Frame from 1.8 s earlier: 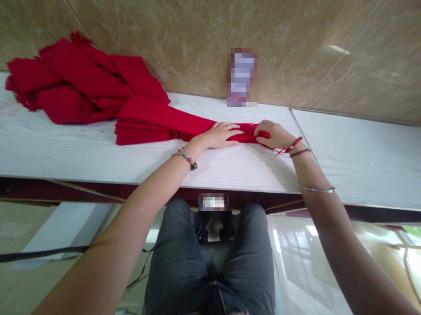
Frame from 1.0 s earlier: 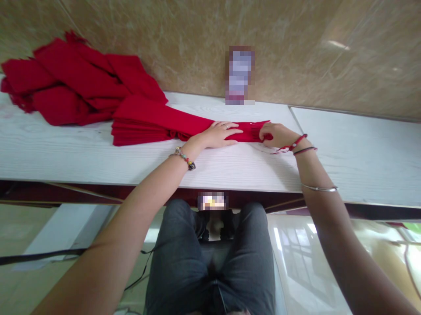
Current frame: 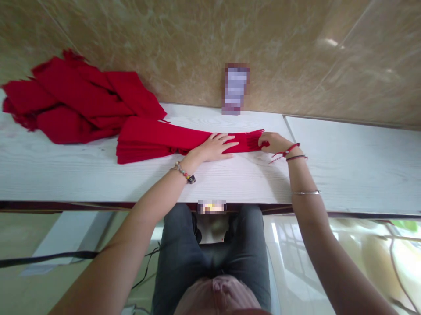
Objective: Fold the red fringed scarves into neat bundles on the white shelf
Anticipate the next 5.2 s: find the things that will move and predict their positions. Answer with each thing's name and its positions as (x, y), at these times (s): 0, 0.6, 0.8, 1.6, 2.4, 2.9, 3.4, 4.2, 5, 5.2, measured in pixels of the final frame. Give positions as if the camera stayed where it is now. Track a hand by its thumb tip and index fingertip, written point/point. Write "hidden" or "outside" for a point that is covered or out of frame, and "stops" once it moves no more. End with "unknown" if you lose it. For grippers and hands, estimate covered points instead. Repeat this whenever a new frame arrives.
right hand: (263, 148)/(259, 149) (255, 144)/(253, 146) (258, 148)/(256, 149) (267, 148)/(265, 148) (262, 140)/(258, 140) (266, 142)/(264, 142) (264, 148)/(260, 148) (274, 142)/(269, 143) (260, 141)/(254, 137) (252, 147)/(245, 143)

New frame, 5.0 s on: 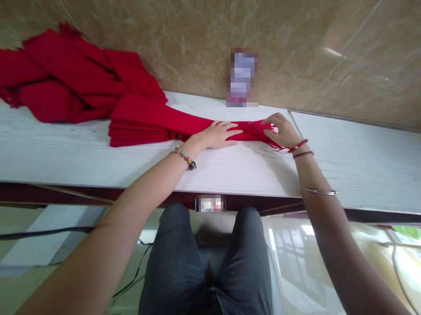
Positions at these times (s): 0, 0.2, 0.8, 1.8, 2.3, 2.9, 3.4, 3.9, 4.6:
left hand: (236, 142)/(241, 131) (236, 142)/(241, 131) (236, 142)/(241, 131) (236, 142)/(241, 131) (236, 142)/(241, 130) (236, 143)/(241, 132) (236, 143)/(241, 132) (236, 143)/(241, 132) (233, 136)/(231, 125)
right hand: (265, 132)/(259, 127) (257, 139)/(249, 135) (256, 137)/(250, 137) (272, 133)/(267, 130) (282, 132)/(278, 134) (279, 132)/(274, 132) (290, 131)/(284, 131) (264, 128)/(258, 128) (271, 123)/(269, 115)

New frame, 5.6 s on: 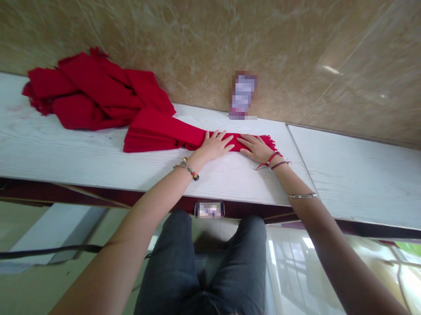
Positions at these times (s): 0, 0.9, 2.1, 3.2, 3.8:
red fringed scarf: (191, 136) (192, 136) (229, 144) (242, 146) (242, 146)
left hand: (232, 146)/(232, 137) (233, 146)/(233, 137) (204, 109)/(206, 103) (197, 132)/(201, 129) (198, 134)/(192, 140)
right hand: (239, 150)/(235, 140) (241, 148)/(235, 138) (251, 157)/(246, 146) (242, 143)/(238, 134) (242, 141)/(238, 135)

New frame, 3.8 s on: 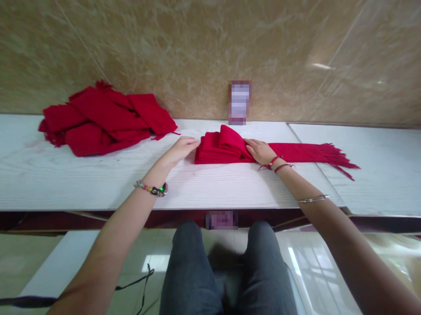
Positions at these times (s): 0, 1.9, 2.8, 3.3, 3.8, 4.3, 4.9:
red fringed scarf: (247, 151) (226, 156) (224, 156) (226, 156) (227, 156) (225, 155) (222, 157)

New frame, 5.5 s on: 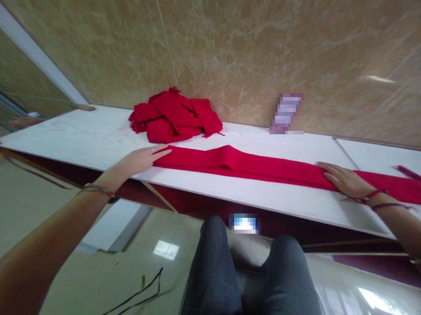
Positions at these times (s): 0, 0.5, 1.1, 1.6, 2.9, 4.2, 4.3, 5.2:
red fringed scarf: (270, 169) (284, 171) (286, 171) (289, 175) (292, 176) (285, 175) stops
left hand: (153, 160)/(169, 153) (189, 163)/(205, 157) (182, 159)/(195, 153) (171, 161)/(188, 154) (216, 168)/(221, 159) unknown
right hand: (325, 174)/(314, 166) (294, 177)/(284, 169) (302, 174)/(286, 166) (306, 179)/(291, 172) (250, 178)/(243, 165) (222, 176)/(218, 162) (223, 175)/(215, 166) (227, 172)/(216, 165)

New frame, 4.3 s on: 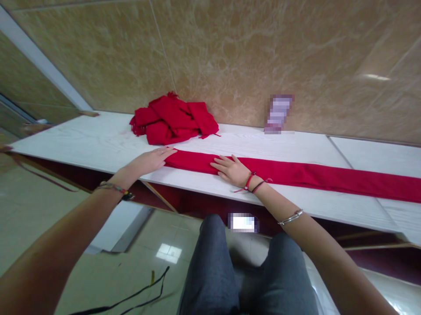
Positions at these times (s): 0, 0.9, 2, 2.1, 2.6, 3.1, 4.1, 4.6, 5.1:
red fringed scarf: (276, 172) (279, 172) (277, 171) (277, 171) (277, 172) (276, 170) (239, 166) (224, 162) (218, 162)
left hand: (161, 159)/(173, 152) (163, 157)/(171, 147) (165, 155)/(178, 146) (161, 156)/(178, 151) (167, 161)/(182, 151) (184, 161)/(188, 153) (226, 164)/(230, 155) (239, 162)/(243, 152) (243, 166)/(247, 158)
right hand: (218, 173)/(210, 165) (222, 171)/(211, 164) (201, 160)/(197, 157) (203, 164)/(197, 160) (207, 169)/(198, 164) (232, 178)/(233, 164) (312, 184)/(309, 171) (280, 169)/(276, 158) (364, 167)/(360, 167)

